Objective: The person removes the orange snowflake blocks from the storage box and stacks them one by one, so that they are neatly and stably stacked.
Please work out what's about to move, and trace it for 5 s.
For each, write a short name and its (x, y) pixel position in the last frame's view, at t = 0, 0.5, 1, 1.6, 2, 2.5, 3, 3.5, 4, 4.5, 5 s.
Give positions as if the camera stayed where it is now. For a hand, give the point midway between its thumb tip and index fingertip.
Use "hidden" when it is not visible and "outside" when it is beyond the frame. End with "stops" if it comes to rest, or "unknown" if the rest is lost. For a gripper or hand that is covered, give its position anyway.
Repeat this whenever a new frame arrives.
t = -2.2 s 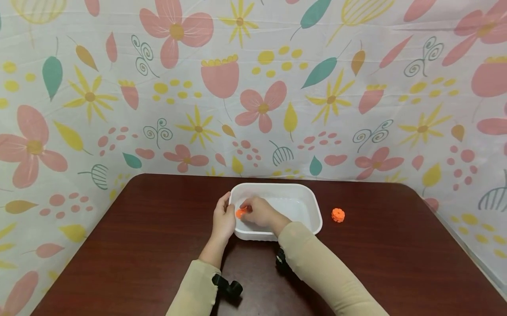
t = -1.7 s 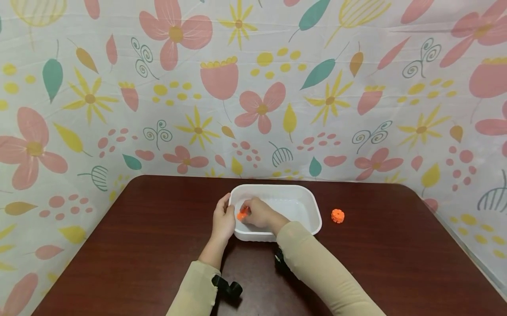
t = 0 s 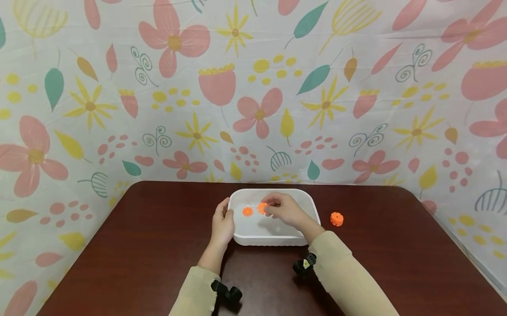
orange snowflake block: (262, 208) (282, 202) (301, 198) (315, 200) (325, 201) (335, 206) (337, 211) stops
right hand: (270, 206) (291, 201) (310, 196) (325, 197) (336, 200) (347, 204) (349, 209) (349, 210) (352, 213) (352, 205) (337, 198)

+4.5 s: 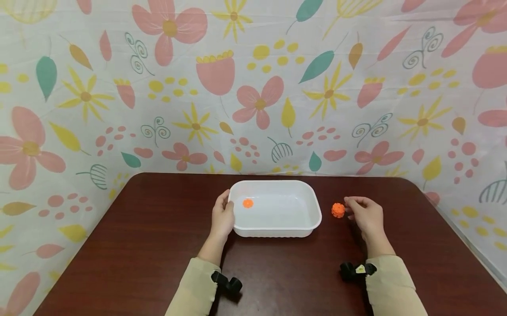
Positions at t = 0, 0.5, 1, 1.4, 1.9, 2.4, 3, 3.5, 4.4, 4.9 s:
right hand: (354, 198) (339, 190) (322, 185) (306, 184) (283, 186) (263, 189) (256, 195) (254, 202) (261, 207) (264, 198)

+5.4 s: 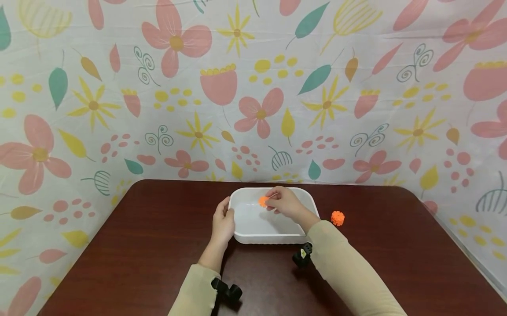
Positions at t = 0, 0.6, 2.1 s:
orange snowflake block: (264, 201) (276, 198) (314, 191)
right hand: (274, 200) (286, 195) (326, 188)

